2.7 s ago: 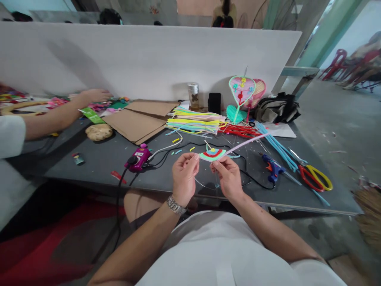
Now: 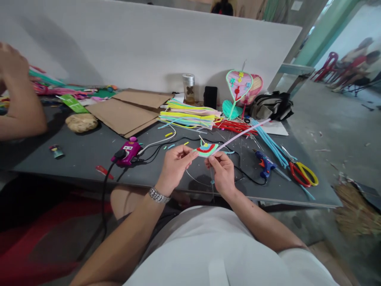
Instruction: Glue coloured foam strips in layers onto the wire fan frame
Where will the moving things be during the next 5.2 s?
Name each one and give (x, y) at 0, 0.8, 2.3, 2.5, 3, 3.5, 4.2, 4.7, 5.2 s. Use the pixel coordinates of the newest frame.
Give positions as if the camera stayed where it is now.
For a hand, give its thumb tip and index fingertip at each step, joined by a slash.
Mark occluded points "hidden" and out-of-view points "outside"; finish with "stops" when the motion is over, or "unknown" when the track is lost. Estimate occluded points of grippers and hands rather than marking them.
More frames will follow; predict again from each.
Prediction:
wire fan frame with rainbow strips and a long pink strip: (207, 151) (211, 148) (214, 157) (218, 159) (223, 164) (190, 139) (160, 141) (177, 164) (198, 163)
left hand: (200, 152)/(196, 156) (208, 150)/(214, 141) (214, 157)/(218, 156) (216, 159)/(222, 159) (220, 164)/(228, 161) (183, 151)/(183, 144) (153, 147)/(157, 150) (179, 171)/(172, 180) (199, 170)/(191, 177)
right hand: (210, 156)/(211, 158) (211, 154)/(212, 158) (223, 153)/(222, 156) (226, 157)/(226, 160) (231, 169)/(227, 164) (189, 153)/(186, 156) (205, 148)/(205, 141) (210, 169)/(208, 171) (236, 159)/(238, 162)

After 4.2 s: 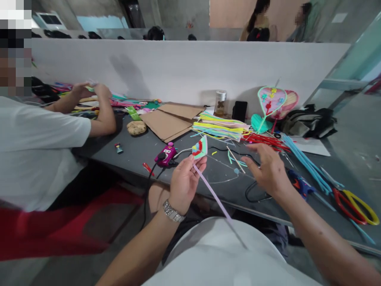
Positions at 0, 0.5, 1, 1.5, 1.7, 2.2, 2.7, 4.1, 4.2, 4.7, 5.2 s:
wire fan frame with rainbow strips and a long pink strip: (201, 149) (206, 172) (225, 174) (224, 175) (225, 176) (225, 177) (226, 180) (226, 182) stops
blue hot glue gun: (301, 185) (301, 185) (301, 185) (301, 185) (301, 185) (301, 185) (301, 185) (301, 185) (301, 185) (301, 185) (312, 169)
left hand: (195, 154)/(197, 157) (209, 178)/(202, 186) (227, 181)/(218, 187) (219, 173)/(220, 167) (219, 174)/(223, 168) (220, 175)/(224, 174) (220, 179)/(225, 177) (222, 176)/(222, 174) (222, 176)/(222, 174) (224, 173)/(223, 175) (226, 173)/(224, 175)
right hand: (240, 160)/(240, 153) (237, 181)/(235, 183) (265, 176)/(267, 179) (258, 188)/(256, 179) (263, 192)/(263, 180) (260, 191)/(257, 187) (254, 184)/(253, 184) (224, 170)/(224, 173) (224, 170)/(225, 174) (317, 188)/(321, 196) (311, 180)/(314, 189)

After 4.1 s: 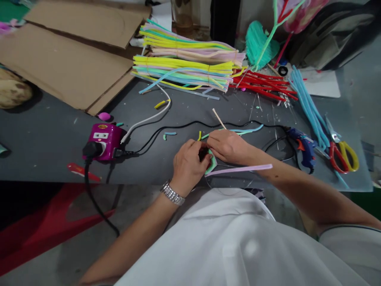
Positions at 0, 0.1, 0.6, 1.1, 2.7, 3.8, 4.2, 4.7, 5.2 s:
blue hot glue gun: (304, 147) (304, 147) (304, 147) (323, 142) hidden (233, 167) stops
right hand: (208, 147)/(209, 149) (208, 147)/(209, 149) (322, 152)/(321, 159) (323, 147)/(319, 155) unknown

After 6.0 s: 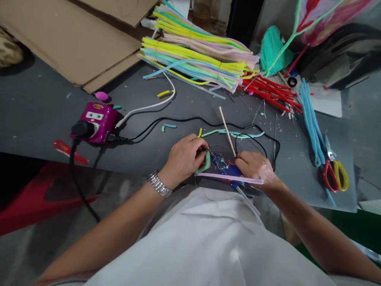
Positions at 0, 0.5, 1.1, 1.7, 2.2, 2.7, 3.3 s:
blue hot glue gun: (230, 169) (231, 169) (303, 151) (246, 173) (240, 165) (242, 164) (245, 164)
left hand: (203, 152)/(206, 151) (203, 152)/(207, 149) (203, 152)/(207, 150) (202, 166)/(206, 163) (203, 166)/(205, 162) (202, 182)/(207, 179) (205, 187)/(211, 183)
right hand: (232, 169)/(237, 168) (237, 168)/(231, 160) (287, 159)/(271, 155) (241, 186)/(242, 193) (234, 174)/(242, 181) (238, 174)/(250, 184) (240, 174)/(232, 180)

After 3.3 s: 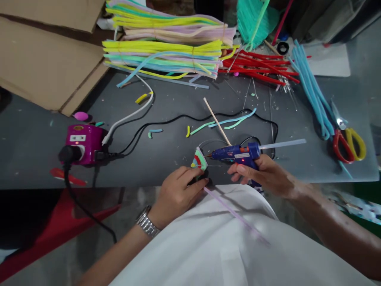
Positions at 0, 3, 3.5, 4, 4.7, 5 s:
wire fan frame with rainbow strips and a long pink strip: (201, 160) (206, 156) stops
blue hot glue gun: (240, 154) (245, 156) (256, 152) (265, 146) (268, 148) (264, 150)
left hand: (203, 185)/(208, 180) (197, 166)/(193, 158) (188, 160)/(187, 161) unknown
right hand: (234, 167)/(230, 172) (239, 168)/(235, 170) (253, 164)/(248, 177) (263, 159)/(261, 179) (263, 158)/(249, 168) (260, 161)/(251, 174)

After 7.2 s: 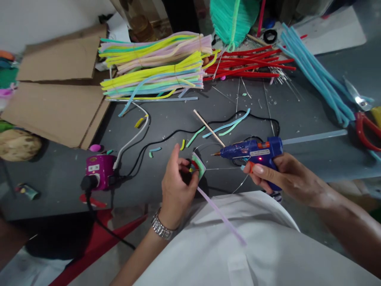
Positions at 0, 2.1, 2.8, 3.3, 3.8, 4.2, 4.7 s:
blue hot glue gun: (256, 153) (224, 153) (227, 151) (360, 131) (339, 140) (334, 141) (334, 141)
left hand: (198, 171)/(178, 144) (197, 189)/(203, 189) (196, 180)/(199, 168) (195, 184)/(200, 173) (194, 188)/(200, 180) (191, 185)/(196, 183) (192, 186)/(198, 187)
right hand: (250, 168)/(263, 190) (211, 163)/(207, 167) (214, 161)/(209, 165) (347, 129)/(326, 133) (350, 134)/(323, 142) (254, 171)/(246, 170) (211, 172)/(211, 176)

